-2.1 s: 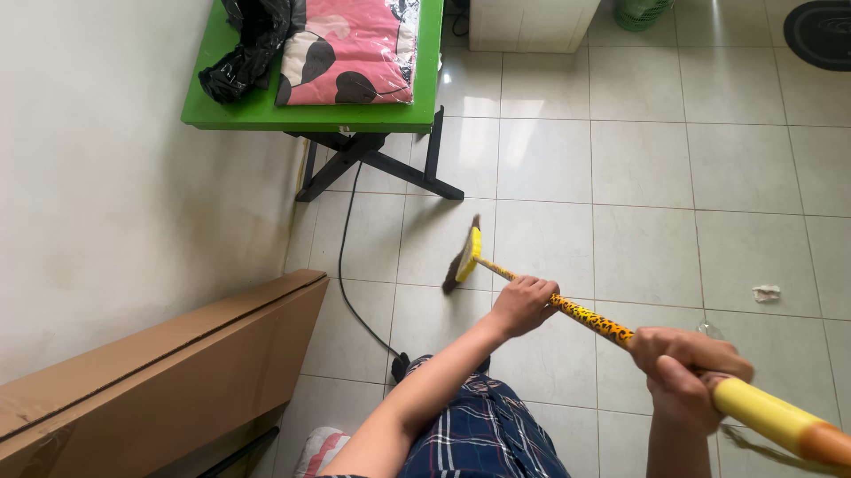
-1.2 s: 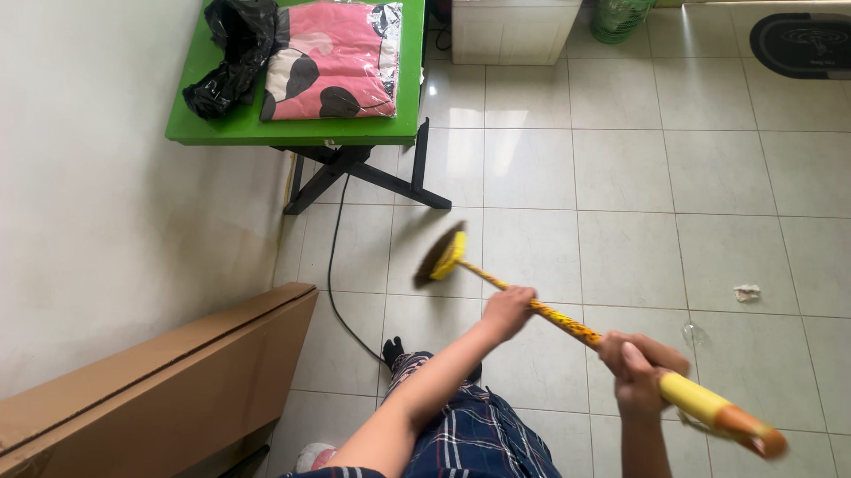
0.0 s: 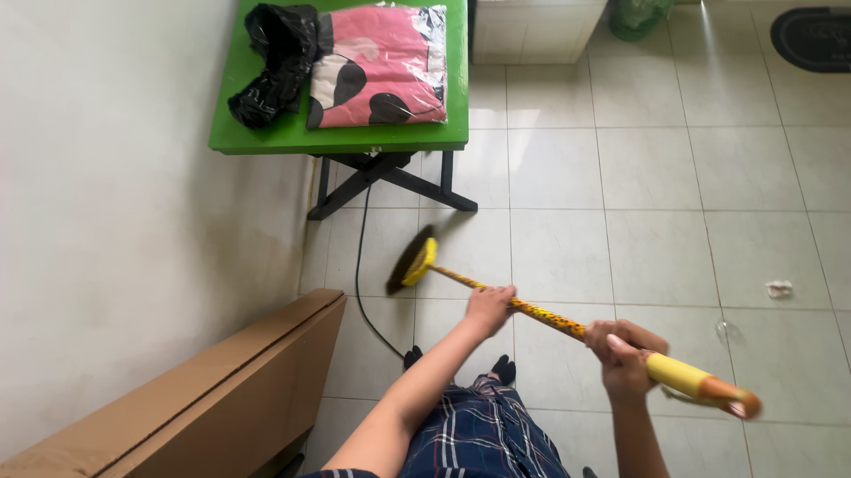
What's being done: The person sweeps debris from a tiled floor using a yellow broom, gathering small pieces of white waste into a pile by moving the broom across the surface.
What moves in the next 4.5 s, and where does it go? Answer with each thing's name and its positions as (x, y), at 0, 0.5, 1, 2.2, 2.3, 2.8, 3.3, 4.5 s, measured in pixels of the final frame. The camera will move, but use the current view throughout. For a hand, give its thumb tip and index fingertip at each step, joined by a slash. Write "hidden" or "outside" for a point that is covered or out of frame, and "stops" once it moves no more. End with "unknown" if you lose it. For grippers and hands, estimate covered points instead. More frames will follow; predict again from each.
yellow broom with leopard-print handle: (529, 309) (552, 320) (458, 295) (583, 286) (612, 279) (657, 262) (667, 202) (620, 110)
left hand: (519, 309)/(511, 296) (546, 322)/(539, 303) (456, 297)/(450, 286) (568, 293)/(561, 281) (600, 292)/(593, 280) (643, 280)/(641, 267) (667, 225)/(678, 207) (672, 29)/(671, 63)
right hand: (618, 343)/(625, 361) (676, 412)/(679, 430) (515, 333)/(521, 347) (671, 314)/(679, 336) (700, 305)/(709, 329) (730, 256)/(739, 280) (696, 174)/(694, 197) (574, 153)/(597, 147)

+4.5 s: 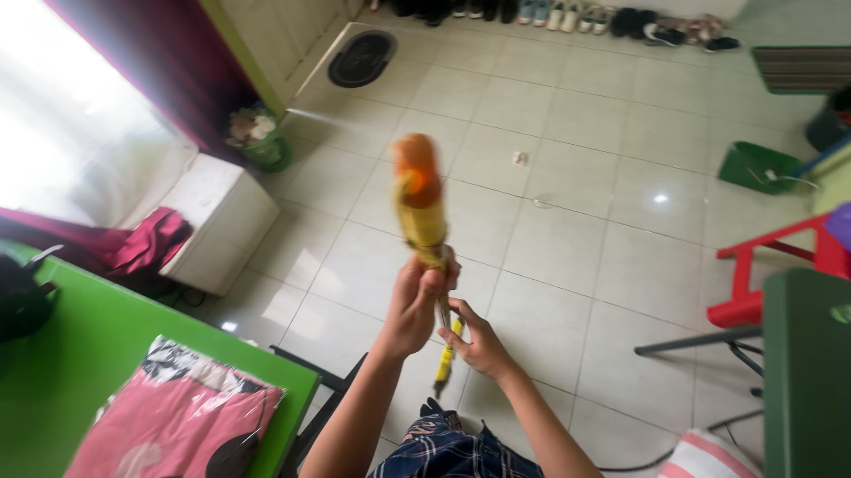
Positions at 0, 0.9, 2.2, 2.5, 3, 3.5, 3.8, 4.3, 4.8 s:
yellow broom with leopard-print handle: (441, 299) (487, 363) (424, 306) (435, 273) (501, 321) (485, 305) (516, 332) (478, 293) (434, 249)
left hand: (435, 268)/(451, 269) (453, 315)/(448, 337) (409, 263)/(387, 275) (403, 209)/(404, 220) (472, 264)/(459, 285) (455, 263)/(443, 293) (469, 292)/(466, 315) (480, 276)/(458, 292) (383, 196)/(368, 213)
right hand: (438, 332)/(442, 306) (486, 374)/(494, 376) (437, 328)/(438, 332) (447, 291)/(450, 309) (509, 346)/(514, 354) (480, 311)/(492, 326) (521, 351)/(528, 355) (467, 296)/(480, 308) (449, 272)/(456, 281)

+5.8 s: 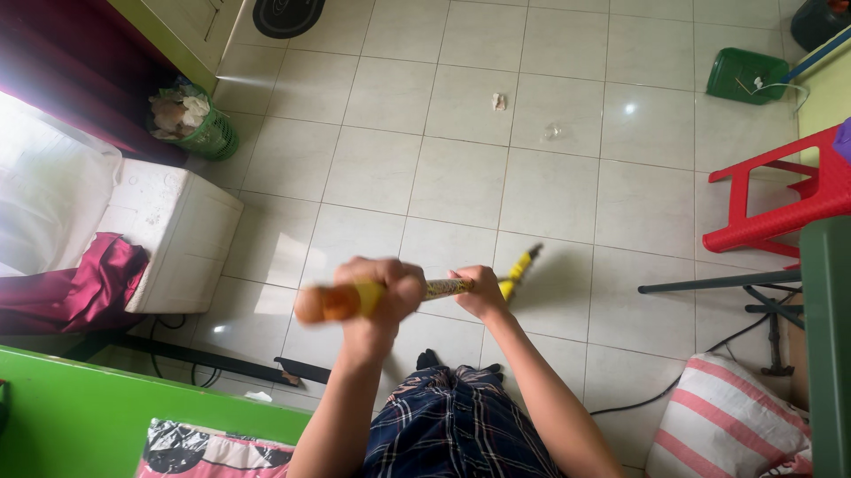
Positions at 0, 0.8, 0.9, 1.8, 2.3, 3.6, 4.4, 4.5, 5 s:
yellow broom with leopard-print handle: (448, 287) (458, 284) (431, 263) (387, 193) (375, 150) (410, 174) (397, 159) (389, 145) (414, 171)
left hand: (413, 284)/(386, 308) (441, 262)/(423, 271) (405, 249)/(400, 255) (339, 133)/(328, 139) (287, 70)/(275, 77) (329, 79)/(316, 87) (324, 124)/(307, 121) (312, 116)/(295, 114) (354, 83)/(343, 94)
right hand: (448, 276)/(462, 290) (459, 289)/(465, 295) (440, 266)/(448, 275) (415, 226)/(413, 232) (417, 171)/(416, 194) (448, 205)/(447, 218) (428, 171)/(431, 188) (423, 155)/(428, 171) (446, 211)/(445, 213)

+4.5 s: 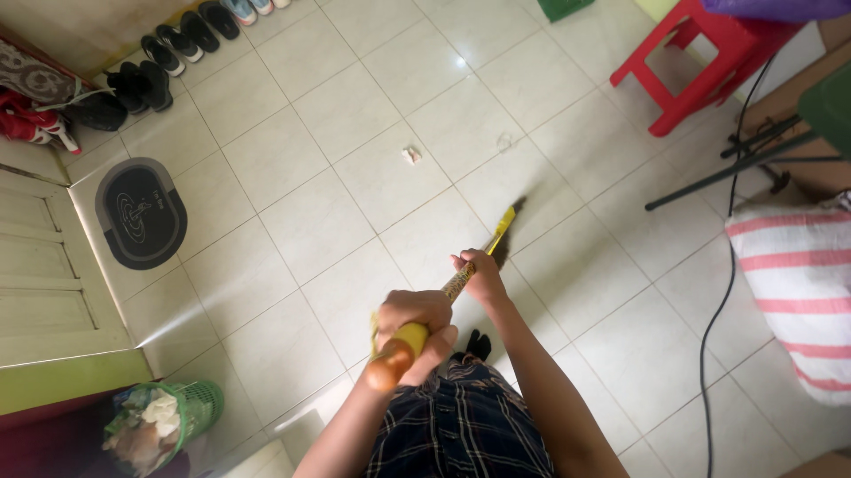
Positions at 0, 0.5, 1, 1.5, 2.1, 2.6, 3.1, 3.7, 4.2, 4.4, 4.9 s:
yellow broom with leopard-print handle: (459, 280) (474, 280) (444, 269) (413, 231) (439, 249) (436, 233) (484, 238) (477, 209) (473, 231) (452, 235) (455, 237)
left hand: (447, 329)/(420, 339) (412, 256)/(407, 273) (419, 275)/(401, 290) (343, 234)/(335, 258) (413, 238)/(403, 255) (372, 219)/(369, 243) (472, 211)/(465, 230) (441, 204)/(440, 231) (467, 222)/(460, 245) (465, 230)/(460, 255) (398, 255)/(408, 282)
right hand: (452, 257)/(468, 267) (495, 287)/(494, 288) (444, 265)/(456, 276) (422, 219)/(437, 229) (449, 244)/(461, 251) (451, 230)/(459, 236) (484, 246)/(496, 248) (475, 220)/(483, 225) (467, 239)/(476, 239) (434, 242)/(451, 240) (464, 241)/(465, 243)

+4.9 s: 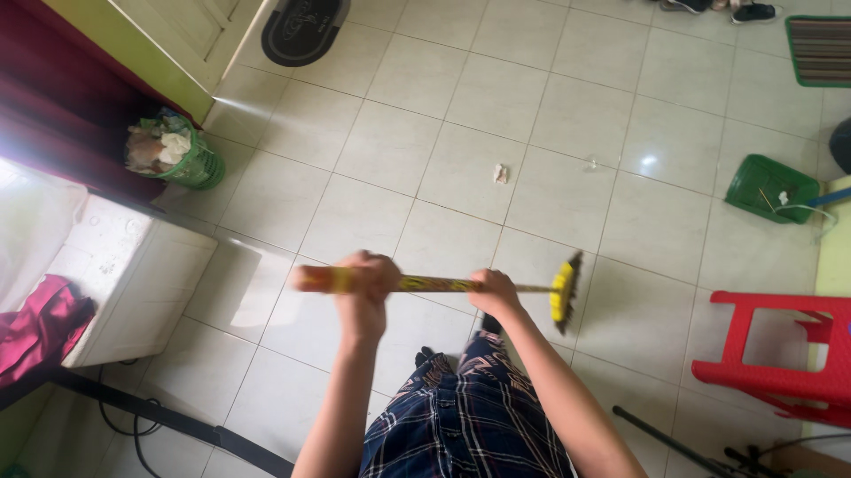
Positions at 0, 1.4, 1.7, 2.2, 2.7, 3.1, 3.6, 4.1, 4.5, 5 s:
yellow broom with leopard-print handle: (455, 285) (613, 253) (622, 221) (644, 189) (675, 162) (695, 181) (672, 228) (723, 239) (692, 167) (709, 148)
crumpled white paper wrapper: (501, 174) (501, 174) (501, 174) (501, 174) (501, 174) (626, 131) (587, 175) (608, 181) (592, 166) (620, 146)
clear plastic scrap: (593, 163) (593, 163) (593, 163) (593, 163) (593, 163) (593, 163) (593, 163) (758, 159) (501, 236) (501, 236)
left hand: (375, 263)/(364, 287) (679, 256)/(658, 281) (672, 204)/(656, 234) (640, 169)/(634, 196) (740, 127)/(735, 155) (829, 151)/(823, 185) (777, 249)/(795, 259) outside (819, 172)/(828, 185) outside
right hand: (474, 291)/(474, 292) (570, 245)/(584, 251) (583, 221)/(592, 229) (626, 200)/(629, 202) (638, 178)/(639, 176) (623, 202)/(633, 194) (619, 224)/(612, 226) (633, 250)/(640, 239) (625, 177)/(627, 176) (628, 197)/(627, 185)

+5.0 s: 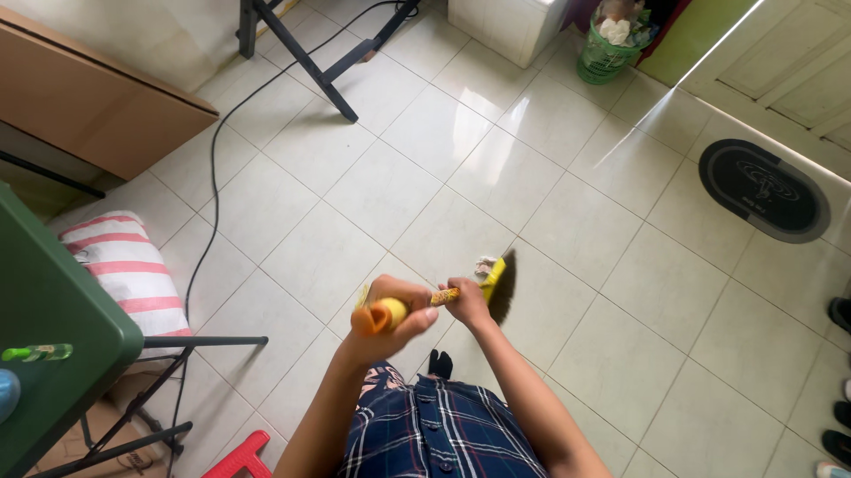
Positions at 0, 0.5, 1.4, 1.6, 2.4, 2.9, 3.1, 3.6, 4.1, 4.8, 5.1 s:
yellow broom with leopard-print handle: (444, 296) (435, 306) (399, 337) (424, 337) (504, 308) (528, 279) (551, 284) (544, 281) (554, 276) (484, 255) (470, 243)
crumpled white paper wrapper: (484, 270) (477, 266) (477, 266) (477, 266) (477, 266) (477, 266) (477, 266) (477, 266) (477, 266) (491, 226) hidden
small white scrap: hidden (468, 248) (468, 248) (468, 248) (468, 248) (468, 248) (468, 248) (468, 248) (468, 248) (485, 225) (482, 226)
left hand: (431, 312)/(404, 325) (372, 298)/(365, 323) (319, 342)/(307, 366) (335, 329)/(334, 350) (507, 308)/(499, 339) (509, 265)/(501, 297) (542, 274)/(533, 303) (592, 287)/(569, 314) (609, 287)/(581, 307) (508, 273)/(478, 286) (447, 214)/(429, 240)
right hand: (439, 286)/(452, 294) (455, 301)/(459, 305) (426, 319)/(428, 319) (446, 328)/(455, 323) (505, 304)/(501, 301) (516, 281)/(519, 279) (539, 286)/(541, 283) (509, 278)/(521, 278) (526, 282)/(531, 278) (465, 259)/(477, 262) (476, 252)/(483, 253)

